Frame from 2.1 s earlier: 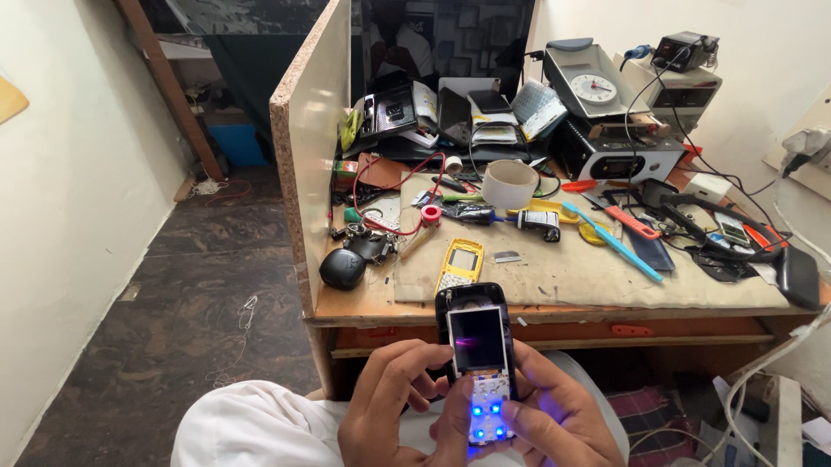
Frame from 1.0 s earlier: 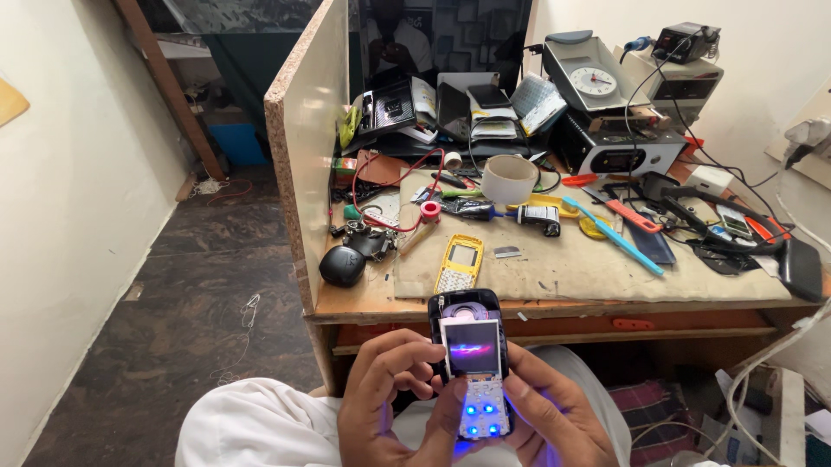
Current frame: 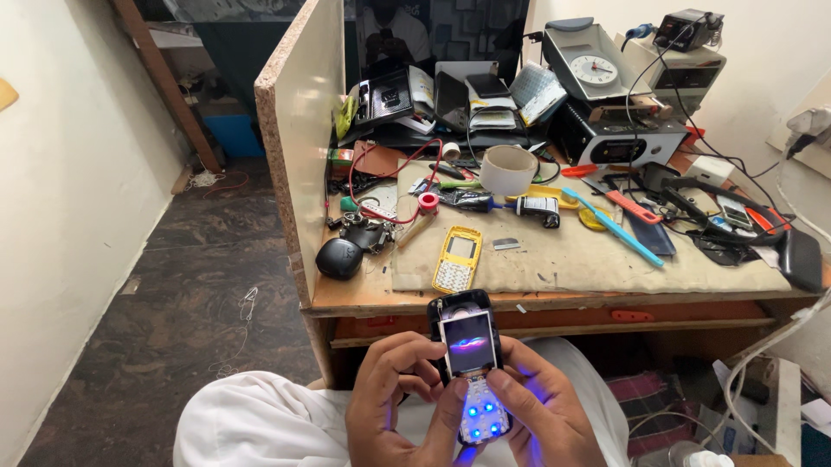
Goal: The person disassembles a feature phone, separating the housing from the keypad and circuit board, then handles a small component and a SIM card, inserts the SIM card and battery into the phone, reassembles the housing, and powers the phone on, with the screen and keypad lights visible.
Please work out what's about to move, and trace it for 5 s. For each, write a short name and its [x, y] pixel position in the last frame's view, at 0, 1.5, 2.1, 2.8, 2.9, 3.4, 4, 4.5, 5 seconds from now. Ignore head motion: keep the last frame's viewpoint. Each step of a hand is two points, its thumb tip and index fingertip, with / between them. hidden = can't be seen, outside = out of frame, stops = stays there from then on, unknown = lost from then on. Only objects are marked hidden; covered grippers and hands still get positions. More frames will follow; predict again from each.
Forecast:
black feature phone with exposed screen and circuit board: [471, 370] [494, 401] [502, 406] [499, 395] [501, 399] [502, 405] [505, 403] [497, 393] [480, 385]
left hand: [465, 383]/[439, 352] [472, 439]/[468, 425] [483, 433]/[468, 413] [492, 428]/[424, 351] [490, 432]/[424, 354] [491, 441]/[425, 361] [489, 451]/[499, 419] [485, 438]/[499, 400] [473, 429]/[494, 382]
right hand: [499, 377]/[475, 342] [518, 417]/[484, 378] [534, 423]/[492, 390] [541, 434]/[492, 370] [544, 437]/[493, 371] [546, 444]/[496, 377] [544, 443]/[506, 371] [536, 432]/[499, 363] [517, 415]/[495, 357]

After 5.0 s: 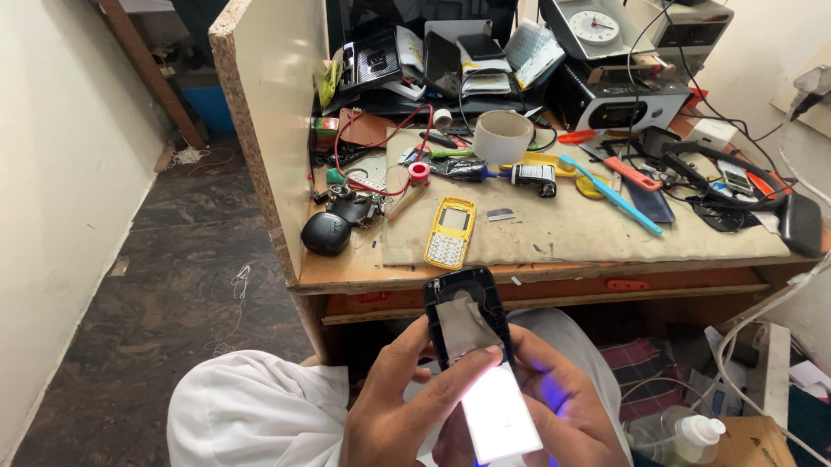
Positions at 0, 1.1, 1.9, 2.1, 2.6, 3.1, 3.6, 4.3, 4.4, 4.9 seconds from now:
black feature phone with exposed screen and circuit board: [475, 359] [461, 373] [451, 385] [451, 385] [444, 387] [445, 390] [442, 391] [454, 398] [470, 405] [541, 435]
left hand: [468, 405]/[490, 357] [424, 379]/[430, 331] [417, 376]/[434, 337] [422, 372]/[435, 338] [406, 379]/[427, 338] [410, 374]/[423, 339] [408, 345]/[402, 320] [425, 402]/[407, 322] [436, 396]/[427, 318] [507, 367]/[534, 372]
right hand: [513, 389]/[490, 331] [500, 405]/[479, 349] [488, 423]/[471, 357] [484, 418]/[456, 361] [475, 419]/[449, 360] [472, 418]/[442, 368] [475, 421]/[451, 367] [468, 382]/[433, 381] [488, 379]/[450, 395] [520, 395]/[502, 445]

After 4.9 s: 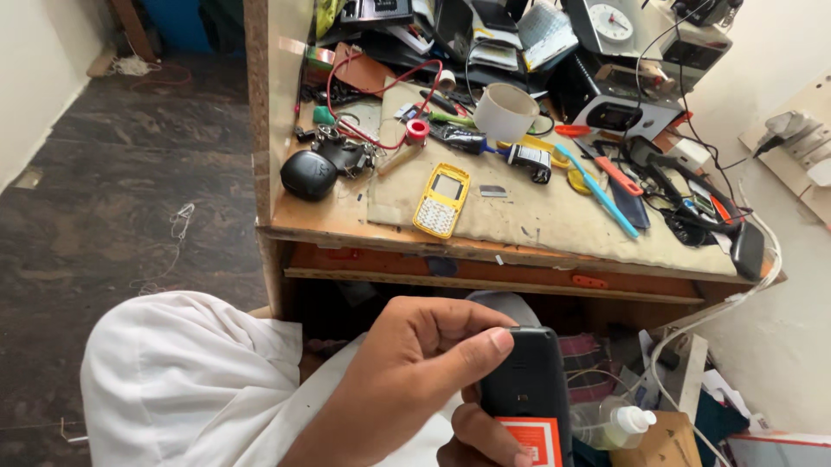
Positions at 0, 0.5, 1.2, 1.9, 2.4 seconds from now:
black feature phone with exposed screen and circuit board: [525, 413] [519, 415] [444, 376] [422, 370] [421, 370]
left hand: [504, 341]/[524, 350] [492, 349]/[517, 359] [396, 326]/[459, 317] [383, 323]/[441, 316] [381, 326]/[437, 314]
right hand: [502, 371]/[483, 418] [504, 381]/[482, 426] [463, 357]/[427, 370] [451, 407]/[407, 366] [443, 421]/[404, 370]

